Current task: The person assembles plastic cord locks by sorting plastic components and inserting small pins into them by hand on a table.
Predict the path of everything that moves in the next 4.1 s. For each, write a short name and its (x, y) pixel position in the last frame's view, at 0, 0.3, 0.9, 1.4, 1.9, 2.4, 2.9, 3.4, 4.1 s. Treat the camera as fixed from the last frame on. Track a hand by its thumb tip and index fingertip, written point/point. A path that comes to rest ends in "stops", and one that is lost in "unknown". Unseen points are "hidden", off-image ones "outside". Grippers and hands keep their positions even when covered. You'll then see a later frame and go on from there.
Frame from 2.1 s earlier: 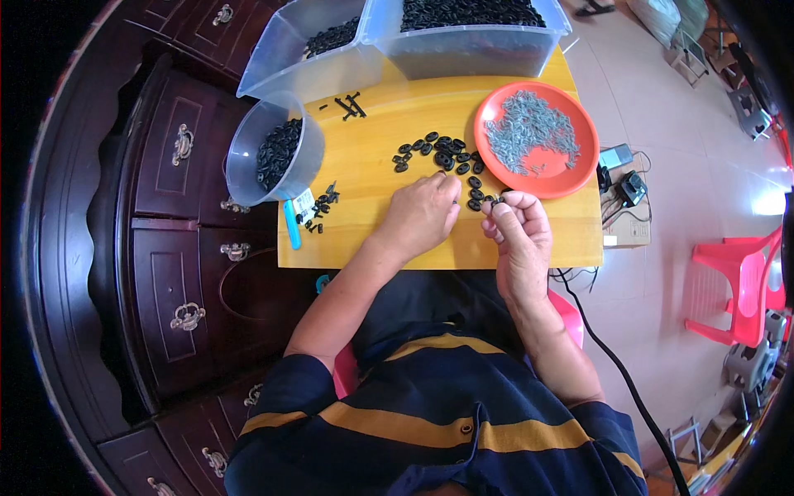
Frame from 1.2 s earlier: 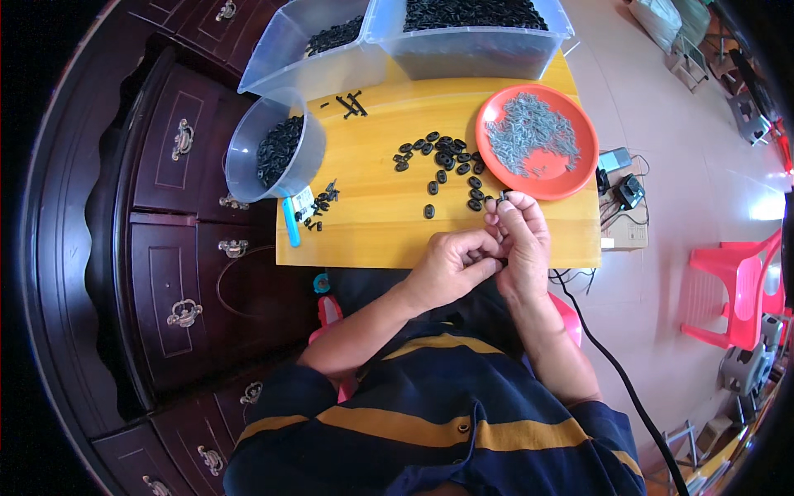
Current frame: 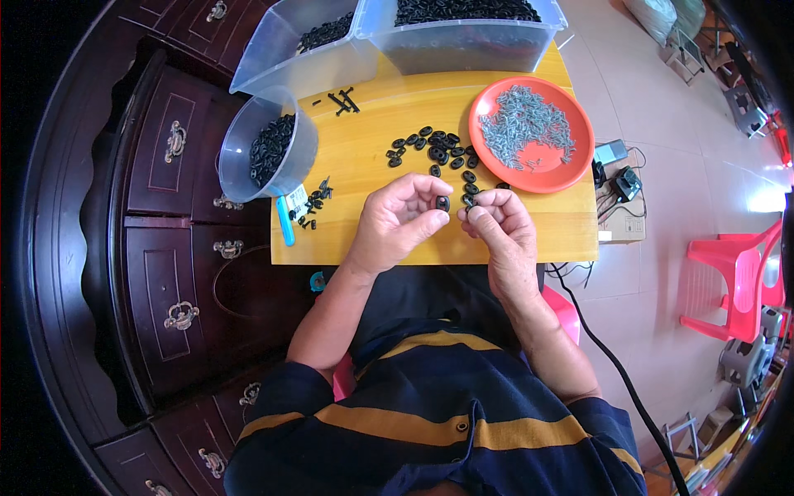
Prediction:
black oval cord lock half with pin: (469, 207) (469, 209) (488, 197) (482, 197) (461, 214) (458, 214) (454, 216) (462, 210) (462, 212)
black oval cord lock half: (442, 203) (434, 204) (453, 221) (466, 233) (440, 203) (450, 211) (449, 216) (458, 213) (460, 215)
left hand: (444, 215)/(447, 191) (437, 212)/(436, 194) (490, 265)/(491, 259) (463, 249)/(471, 227) (437, 216)/(443, 190) (445, 222)/(454, 200) (447, 226)/(459, 207) (461, 221)/(466, 192) (462, 223)/(470, 201)
right hand: (475, 210)/(477, 198) (476, 211)/(478, 199) (494, 201)/(496, 193) (491, 201)/(492, 193) (468, 216)/(469, 204) (464, 218)/(464, 206) (459, 219)/(454, 218) (472, 209)/(466, 211) (478, 209)/(471, 216)

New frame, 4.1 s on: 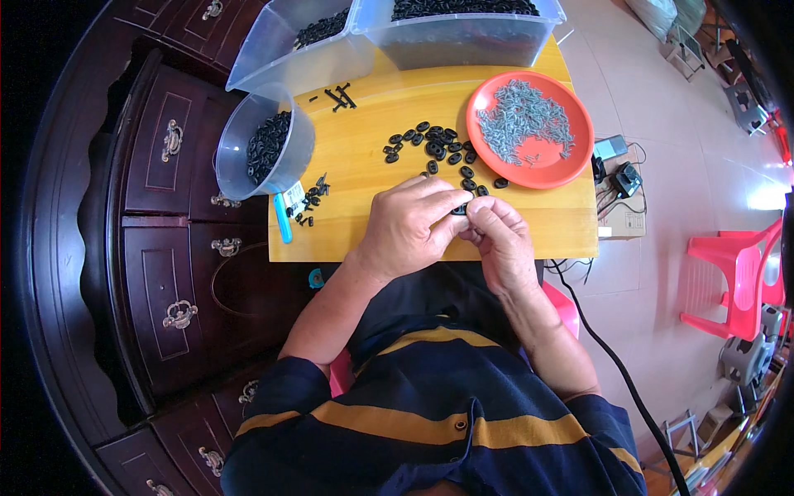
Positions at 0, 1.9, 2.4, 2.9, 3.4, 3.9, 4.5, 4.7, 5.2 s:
black oval cord lock half: (388, 149) (391, 151) hidden hidden hidden hidden hidden (453, 214) (455, 213)
left hand: (459, 219)/(467, 196) (384, 161)/(386, 150) (411, 184)/(407, 182) (449, 203)/(451, 201) (528, 162)/(528, 158) (523, 157)/(522, 153) (444, 180)/(449, 176) (433, 203)/(441, 199) (438, 213)/(447, 186)
right hand: (476, 204)/(469, 212) (449, 227)/(443, 226) (451, 218)/(448, 212) (470, 205)/(469, 206) (422, 251)/(427, 254) (423, 250)/(428, 251) (449, 220)/(452, 217) (457, 215)/(459, 209) (459, 213)/(460, 203)

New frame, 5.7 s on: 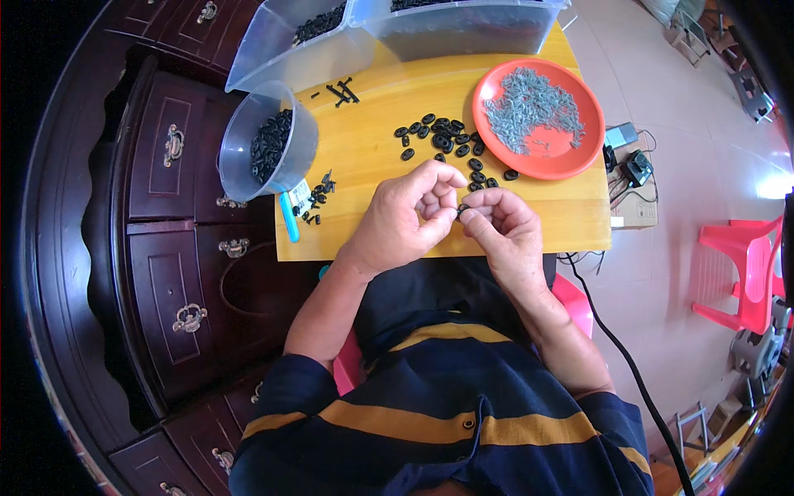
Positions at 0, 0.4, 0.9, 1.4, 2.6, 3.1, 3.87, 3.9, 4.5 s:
black oval cord lock half: (407, 154) (407, 154) (407, 154) (419, 156) (439, 183) (448, 197) (456, 206) (455, 206) (466, 203)
left hand: (448, 212)/(457, 186) (400, 178)/(402, 152) (407, 160)/(408, 147) (418, 161)/(416, 149) (441, 193)/(441, 184) (447, 212)/(450, 184) (452, 218)/(464, 197) (453, 217)/(465, 197) (475, 221)/(483, 179)
right hand: (465, 215)/(466, 203) (471, 209)/(471, 198) (468, 210)/(469, 199) (470, 210)/(471, 199) (472, 208)/(473, 198) (475, 205)/(476, 197) (470, 207)/(471, 197) (470, 208)/(471, 198) (479, 198)/(470, 200)

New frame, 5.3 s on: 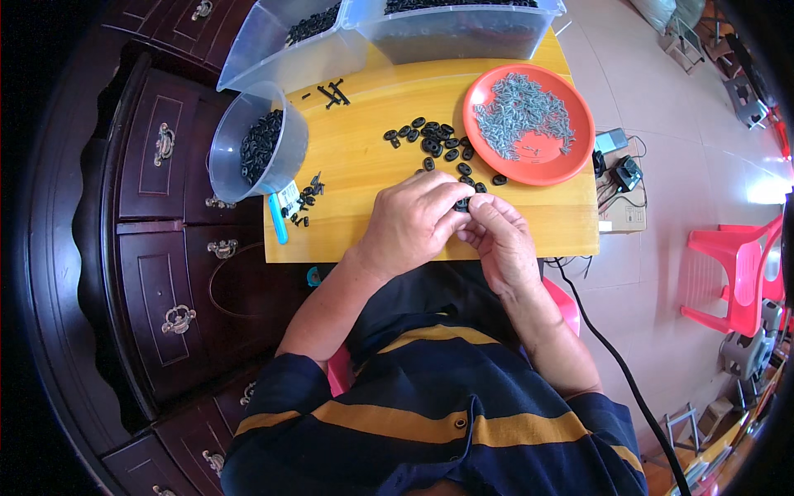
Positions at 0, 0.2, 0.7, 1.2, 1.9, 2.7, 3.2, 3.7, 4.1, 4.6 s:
black oval cord lock half: (463, 205) (463, 204) (463, 204) (464, 202) (342, 86) hidden hidden hidden hidden hidden
black oval cord lock half: (460, 206) (460, 206) (461, 206) (461, 203) (341, 88) hidden hidden hidden hidden hidden
left hand: (458, 215)/(468, 191) (460, 214)/(468, 193) (463, 213)/(469, 194) (463, 209)/(466, 193) (344, 97)/(348, 76) (395, 151)/(397, 142) (402, 171)/(395, 154) (394, 120)/(392, 117) (381, 135)/(377, 130) (373, 192)/(371, 183)
right hand: (478, 200)/(468, 204) (477, 200)/(467, 206) (478, 201)/(468, 206) (479, 199)/(471, 203) (453, 220)/(446, 219) (451, 219)/(446, 214) (442, 218)/(438, 217) (440, 209)/(438, 211) (470, 264)/(466, 261) (507, 191)/(506, 189)

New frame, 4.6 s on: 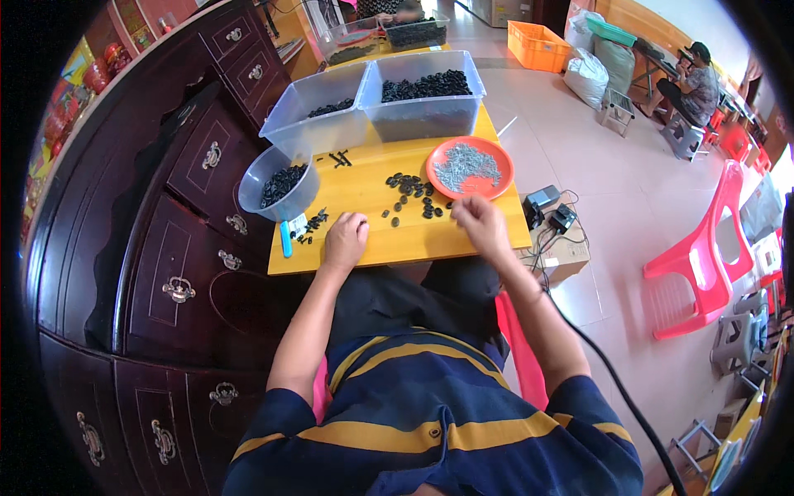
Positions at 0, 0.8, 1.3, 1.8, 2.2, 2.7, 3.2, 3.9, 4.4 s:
left hand: (364, 225)/(363, 218) (408, 310)/(408, 307) (373, 239)/(370, 239) (382, 222)/(378, 214) (393, 212)/(389, 209) (385, 222)/(383, 221) (406, 258)/(408, 245) (401, 267)/(399, 267) (403, 261)/(400, 265)
right hand: (456, 208)/(457, 210) (472, 177)/(479, 176) (473, 172)/(481, 171) (475, 180)/(480, 174) (479, 170)/(480, 167) (475, 170)/(479, 167) (416, 246)/(416, 249) (409, 259)/(409, 266) (410, 257)/(410, 264)

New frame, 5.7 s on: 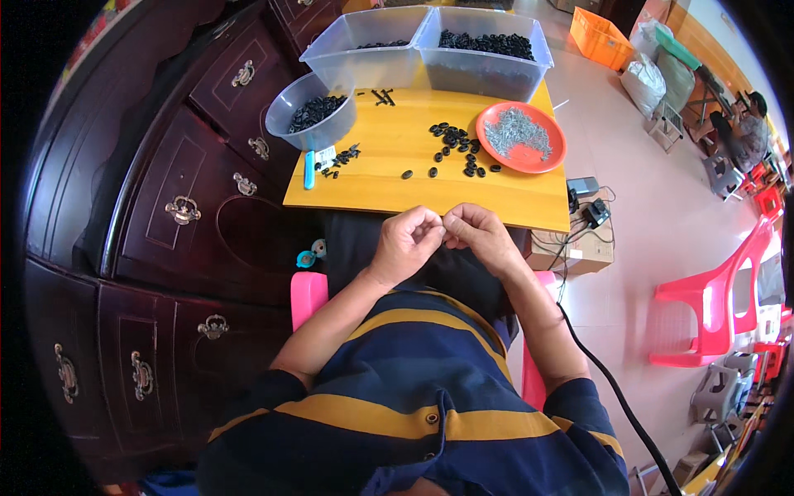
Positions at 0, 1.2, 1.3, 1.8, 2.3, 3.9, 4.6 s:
left hand: (441, 229)/(439, 229) (433, 232)/(437, 220) (432, 232)/(435, 222) (431, 233)/(431, 228) (429, 229)/(430, 226) (425, 226)/(424, 223) (424, 223)/(425, 212)

